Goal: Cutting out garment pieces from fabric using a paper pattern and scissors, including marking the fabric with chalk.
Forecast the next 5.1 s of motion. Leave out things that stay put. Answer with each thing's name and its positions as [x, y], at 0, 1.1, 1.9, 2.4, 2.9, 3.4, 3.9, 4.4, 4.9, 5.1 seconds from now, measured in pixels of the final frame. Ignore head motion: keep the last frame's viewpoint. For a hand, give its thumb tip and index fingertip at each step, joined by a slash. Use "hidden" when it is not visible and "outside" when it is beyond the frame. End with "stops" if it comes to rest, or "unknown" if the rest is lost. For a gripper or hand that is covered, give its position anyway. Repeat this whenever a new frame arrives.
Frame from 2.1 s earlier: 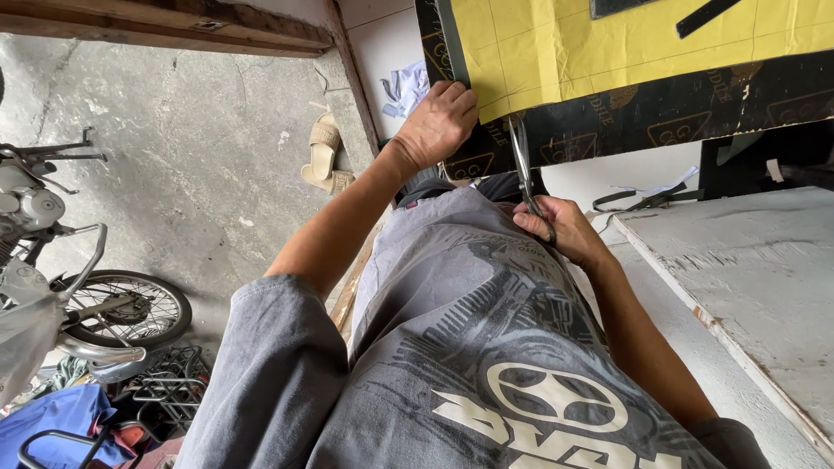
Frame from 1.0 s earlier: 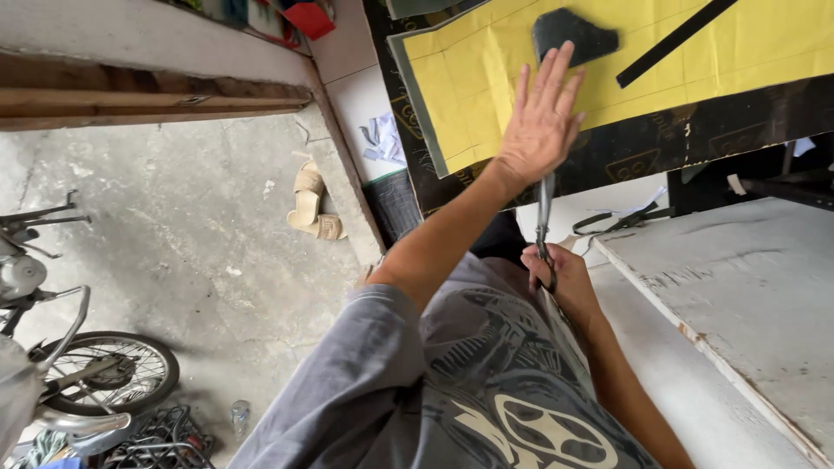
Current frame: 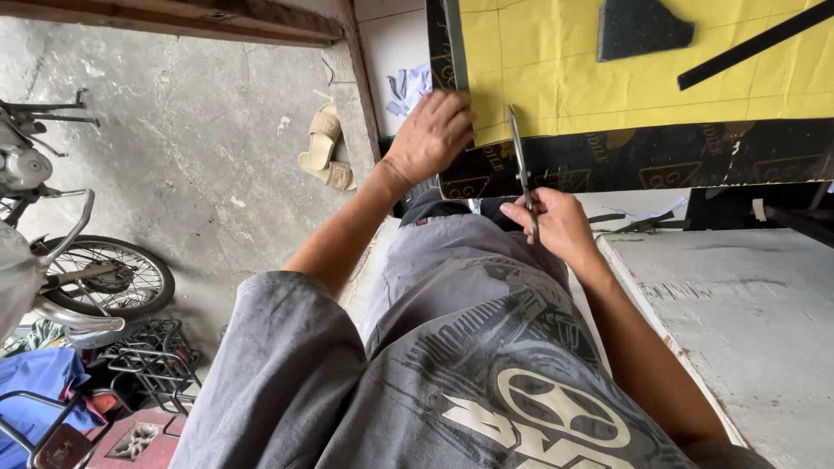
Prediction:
metal tailor's scissors: [524, 177] [519, 176] [497, 207] [480, 183] [476, 180] [476, 156] [474, 135] [470, 111] [466, 84] [463, 70]
narrow green fabric strip: [456, 50] [456, 50] [452, 70] [451, 70] [451, 64] [452, 64] [452, 62] [451, 56] [447, 54] [446, 50]
left hand: [472, 125]/[471, 109] outside [468, 136]/[469, 141] [466, 138]/[471, 143] stops
right hand: [505, 209]/[516, 214] [498, 209]/[511, 213] [484, 249]/[487, 241] [460, 217]/[469, 210] [457, 213]/[465, 215] [455, 185]/[467, 192] [451, 163]/[467, 172] [450, 138]/[463, 151] [440, 110]/[461, 127] [435, 93]/[459, 114]

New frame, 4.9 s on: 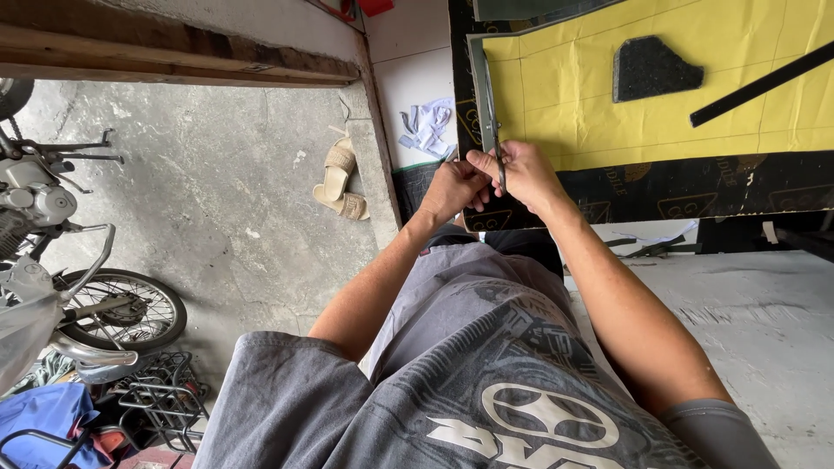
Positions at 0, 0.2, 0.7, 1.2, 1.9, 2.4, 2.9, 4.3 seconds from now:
metal tailor's scissors: [495, 126] [493, 114] [511, 182] [516, 223] [506, 216] [503, 194] [504, 190] [495, 121]
narrow green fabric strip: [482, 102] [480, 98] [443, 149] hidden hidden hidden hidden hidden
left hand: [487, 175]/[493, 185] [489, 176]/[494, 182] [429, 209]/[430, 208] [487, 181]/[490, 197] [489, 175]/[494, 184] stops
right hand: [472, 150]/[489, 164] [468, 135]/[489, 153] [496, 219]/[511, 225] [500, 252]/[502, 252] [485, 245]/[496, 251] [480, 219]/[495, 227] [484, 216]/[497, 228] [468, 142]/[491, 161]

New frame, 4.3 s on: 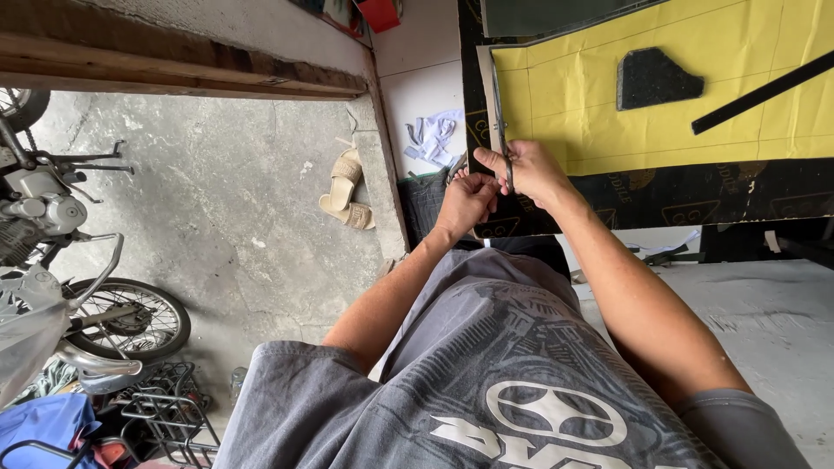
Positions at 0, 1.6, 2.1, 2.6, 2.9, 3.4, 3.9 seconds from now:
metal tailor's scissors: [502, 128] hidden outside outside outside stops
black angular pattern weight: [654, 79] [654, 79] [654, 79] [684, 62] [706, 51] outside outside
left hand: [496, 183]/[501, 192] [697, 118]/[682, 88] [522, 98]/[509, 71] [752, 87]/[722, 33] [754, 67]/[708, 28] outside outside

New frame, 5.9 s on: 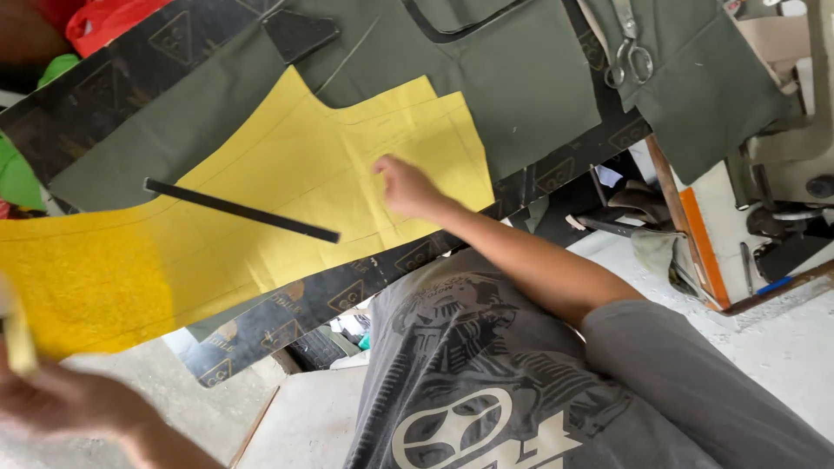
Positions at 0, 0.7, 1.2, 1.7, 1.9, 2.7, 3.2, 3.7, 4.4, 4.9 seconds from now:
yellow paper pattern: [254, 228] [358, 165] [358, 165] [353, 164] [339, 168] [281, 190] stops
red tailor's chalk: [382, 164] hidden hidden [640, 100] [571, 120] [482, 107] [491, 108] [495, 109] [504, 99] [468, 85]
left hand: [10, 337]/[3, 338] [568, 100]/[576, 71] [510, 109]/[494, 77] [401, 130]/[414, 112] [497, 164]/[510, 133] [489, 137]/[456, 93] [488, 134]/[455, 90] [488, 135]/[455, 90] [398, 116]/[382, 80] [480, 116]/[446, 70]
right hand: [386, 185]/[373, 168] [579, 138]/[583, 105] [666, 103]/[670, 80] [630, 104]/[633, 99] [556, 126]/[552, 116] [477, 111]/[504, 115] [489, 112]/[500, 121] [494, 113]/[506, 123] [499, 102]/[500, 111] [466, 90]/[489, 93]

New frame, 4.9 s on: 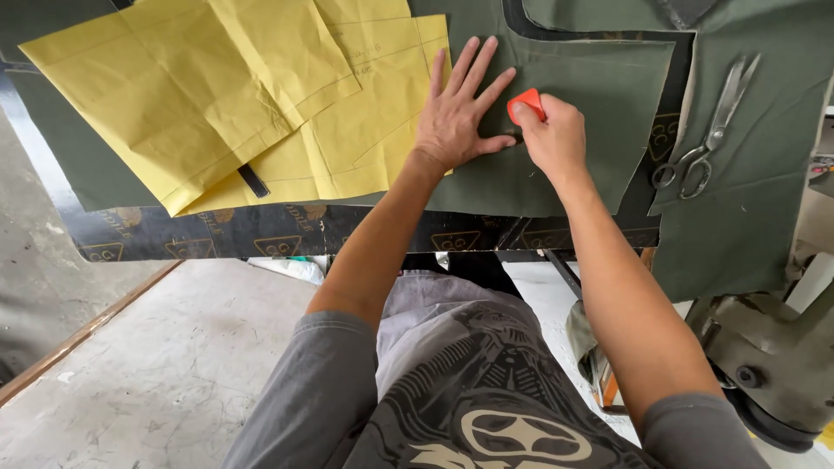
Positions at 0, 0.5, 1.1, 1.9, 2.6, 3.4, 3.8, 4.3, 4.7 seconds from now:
red tailor's chalk: [526, 106] [531, 111] [541, 110] [568, 101] [573, 114] [629, 182] [624, 197] [630, 196] [633, 196]
green fabric trouser panel: [580, 111] [580, 111] [580, 111] [580, 111] [580, 111] [561, 107] [565, 103] [565, 102] [552, 95]
left hand: [519, 144]/[514, 69] [521, 142]/[515, 67] [520, 141]/[515, 69] [540, 140]/[545, 67] [546, 137]/[549, 66] [635, 143]/[615, 143] [646, 152]/[626, 150] [648, 140]/[632, 145] [627, 132]/[619, 136]
right hand: [522, 109]/[543, 129] [527, 115]/[546, 133] [535, 114]/[561, 134] [563, 107]/[581, 128] [563, 117]/[586, 139] [619, 183]/[628, 183] [614, 200]/[621, 199] stops

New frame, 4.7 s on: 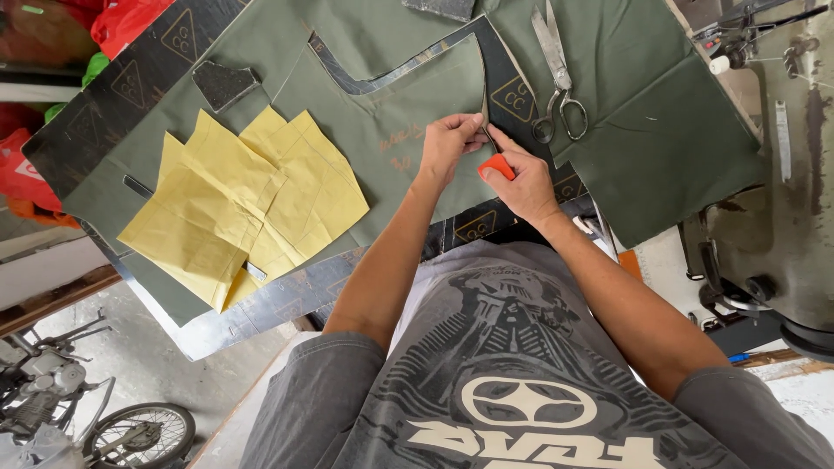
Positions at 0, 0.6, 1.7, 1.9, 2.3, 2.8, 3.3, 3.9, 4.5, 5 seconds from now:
red tailor's chalk: [496, 167] [497, 167] [541, 126] [469, 137] [372, 147] [379, 155] [381, 157] [388, 147] [402, 138] [412, 129]
green fabric trouser panel: [417, 117] [415, 120] [367, 153] [300, 189] [271, 206] stops
left hand: [479, 116]/[482, 120] [479, 115]/[482, 120] [324, 177]/[326, 176] [220, 237]/[217, 236] [390, 188]/[351, 137] [386, 194]/[347, 137] [387, 193]/[349, 138] [390, 191]/[349, 136] [409, 173]/[372, 115] [411, 174]/[370, 117]
right hand: [487, 177]/[492, 177] [488, 177]/[492, 178] [532, 122]/[534, 128] [460, 144]/[467, 146] [370, 153]/[390, 162] [381, 160]/[395, 165] [383, 164]/[397, 171] [392, 154]/[406, 162] [401, 145]/[418, 154] [410, 132]/[427, 149]

